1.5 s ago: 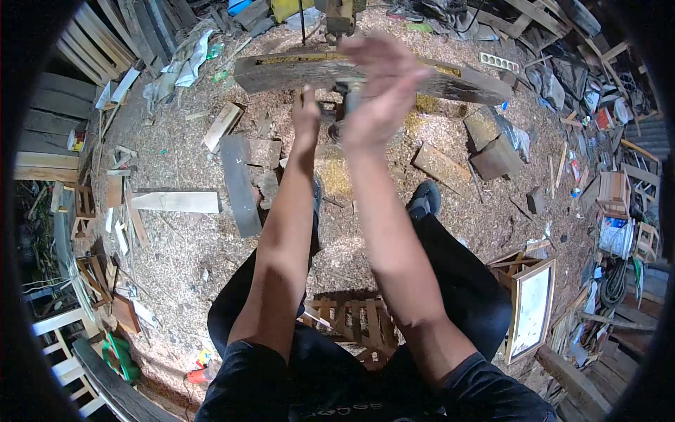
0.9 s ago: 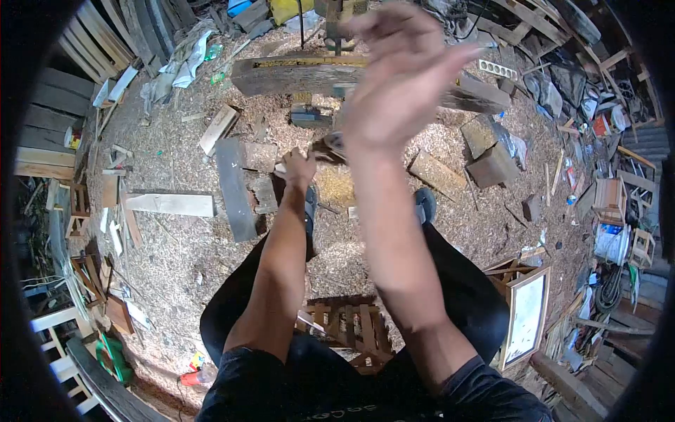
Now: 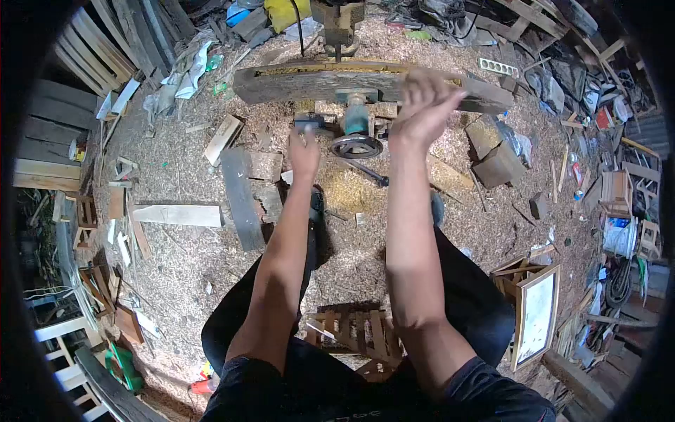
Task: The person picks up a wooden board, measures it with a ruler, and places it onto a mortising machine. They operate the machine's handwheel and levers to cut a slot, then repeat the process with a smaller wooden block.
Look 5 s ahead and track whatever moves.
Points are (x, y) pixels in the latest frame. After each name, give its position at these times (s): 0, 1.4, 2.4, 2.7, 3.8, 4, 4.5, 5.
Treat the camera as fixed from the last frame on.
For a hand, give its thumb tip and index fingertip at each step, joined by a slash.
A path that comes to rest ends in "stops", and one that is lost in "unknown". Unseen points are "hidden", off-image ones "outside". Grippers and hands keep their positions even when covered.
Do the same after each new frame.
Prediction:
round metal handwheel: (356, 147) (356, 147) (351, 128) (364, 127) (359, 121) (363, 117) (365, 125) (344, 124)
left hand: (310, 128)/(301, 127) (330, 107)/(331, 109) (325, 114)/(329, 112) (349, 105)/(347, 104) (344, 108)/(344, 104) (349, 106)/(347, 103) (343, 105)/(343, 111) (323, 122)/(332, 139)
right hand: (465, 98)/(425, 73) (423, 109)/(399, 103) (379, 104)/(359, 98) (410, 110)/(378, 103) (407, 107)/(379, 102) (408, 108)/(377, 111) (399, 120)/(377, 134) (363, 125)/(361, 135)

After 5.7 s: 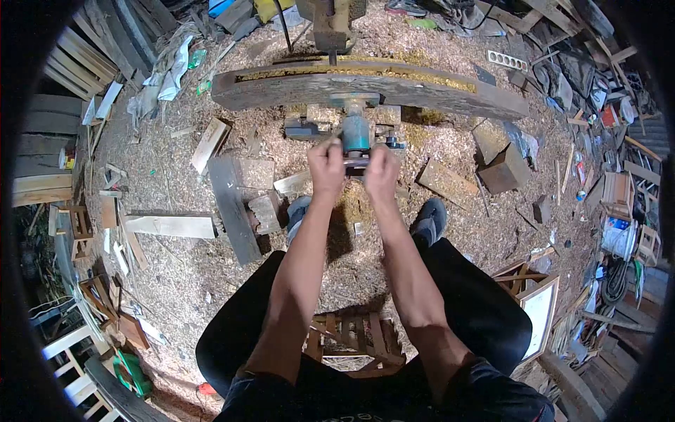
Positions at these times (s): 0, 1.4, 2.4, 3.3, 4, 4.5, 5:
left hand: (337, 142)/(339, 155) (349, 137)/(347, 152) (353, 137)/(345, 150) (319, 143)/(328, 156) (355, 131)/(346, 143) (359, 139)/(347, 154) (347, 144)/(347, 155)
right hand: (376, 146)/(368, 152) (369, 143)/(363, 159) (397, 155)/(374, 159) (389, 155)/(371, 160) (391, 137)/(366, 148) (391, 148)/(373, 155) (383, 149)/(368, 159)

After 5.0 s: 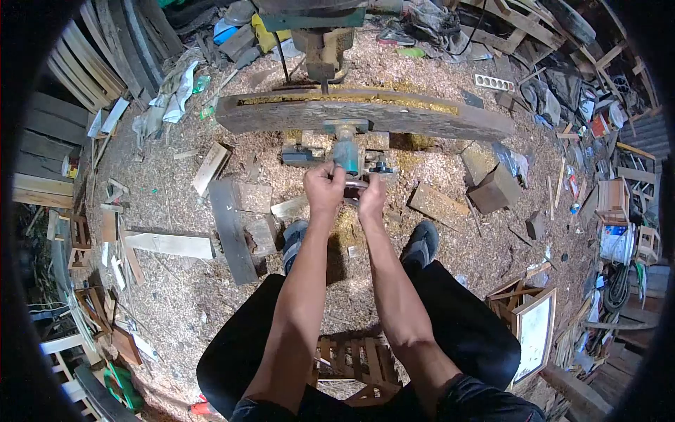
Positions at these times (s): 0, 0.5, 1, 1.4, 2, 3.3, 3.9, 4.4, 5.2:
left hand: (337, 167)/(338, 178) (324, 169)/(332, 175) (344, 161)/(341, 173) (317, 162)/(328, 175) (320, 166)/(327, 180) (324, 168)/(331, 188) (330, 168)/(334, 183) (327, 178)/(331, 180) (332, 198)/(325, 180)
right hand: (373, 172)/(359, 182) (366, 173)/(360, 184) (378, 165)/(359, 183) (382, 165)/(364, 176) (370, 176)/(365, 186) (373, 171)/(365, 187) (372, 169)/(365, 184) (365, 176)/(362, 180) (358, 197)/(367, 176)

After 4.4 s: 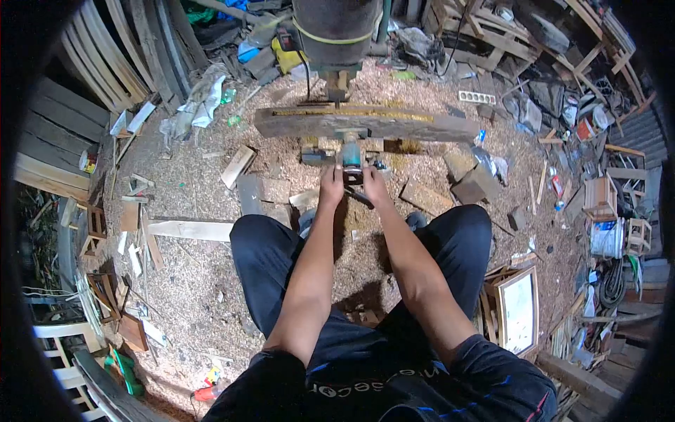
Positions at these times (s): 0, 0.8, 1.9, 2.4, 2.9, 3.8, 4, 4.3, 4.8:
short lever with black ball knob: (359, 197) (359, 197) (359, 197) (359, 197) (362, 197) (317, 200) (303, 199) stops
long slotted wooden board: (365, 122) (365, 122) (365, 122) (365, 122) (359, 123) (344, 122) (340, 122) stops
left hand: (338, 166)/(340, 169) (342, 179)/(336, 168) (323, 111)/(314, 92) (333, 202)/(328, 197) (334, 207)/(329, 202) (301, 197)/(305, 197) (293, 199)/(295, 198) (291, 195)/(288, 198) (292, 196)/(288, 202)
right hand: (365, 166)/(363, 171) (359, 179)/(366, 166) (363, 92)/(376, 77) (380, 208)/(390, 203) (363, 198)/(374, 204) (327, 182)/(318, 193) (308, 184)/(300, 196) (307, 189)/(304, 195) (338, 197)/(336, 200)

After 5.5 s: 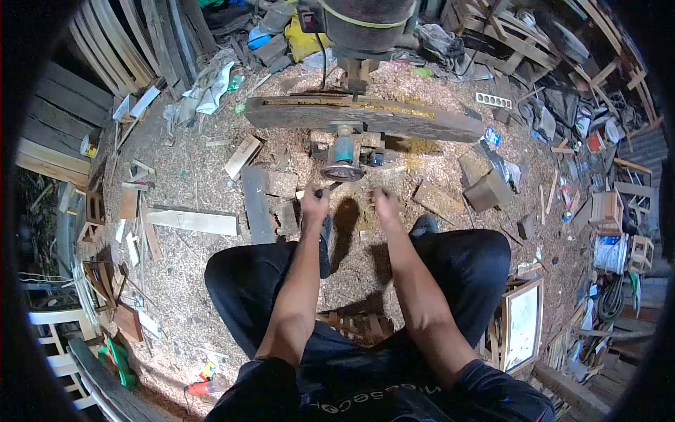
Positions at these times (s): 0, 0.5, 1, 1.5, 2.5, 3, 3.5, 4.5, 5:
short lever with black ball knob: (328, 189) (362, 192) (362, 192) (362, 192) (362, 192) (362, 192) (357, 190) (348, 194) (346, 194)
left hand: (325, 189)/(318, 188) (325, 172)/(326, 181) (332, 158)/(337, 163) (342, 154)/(342, 159) (341, 154)/(342, 160) (327, 156)/(337, 162) (373, 197)/(358, 184) (352, 197)/(348, 190) (338, 188)/(337, 183)
right hand: (376, 187)/(371, 189) (372, 161)/(374, 166) (352, 157)/(359, 165) (363, 158)/(363, 169) (363, 155)/(362, 163) (388, 155)/(373, 165) (389, 192)/(388, 198) (368, 178)/(377, 168) (363, 183)/(369, 173)

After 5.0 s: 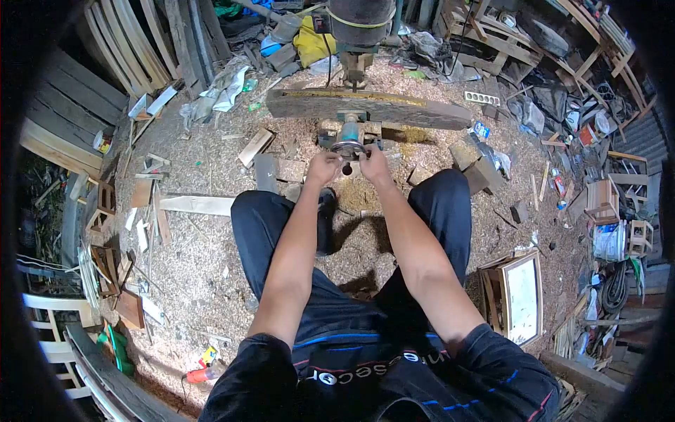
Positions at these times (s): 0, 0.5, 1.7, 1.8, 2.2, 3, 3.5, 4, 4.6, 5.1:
long green lever with black grip: (398, 17) (398, 17) outside outside outside (419, 16) (420, 42) (421, 45) (411, 58) (407, 51)
left hand: (341, 160)/(339, 157) (336, 147)/(333, 141) (309, 15)/(308, 6) outside outside outside outside outside outside outside
right hand: (361, 154)/(366, 147) (369, 137)/(375, 129) outside outside outside outside (424, 10)/(415, 36) (423, 11)/(413, 34) (416, 28)/(420, 52) (404, 25)/(405, 48)

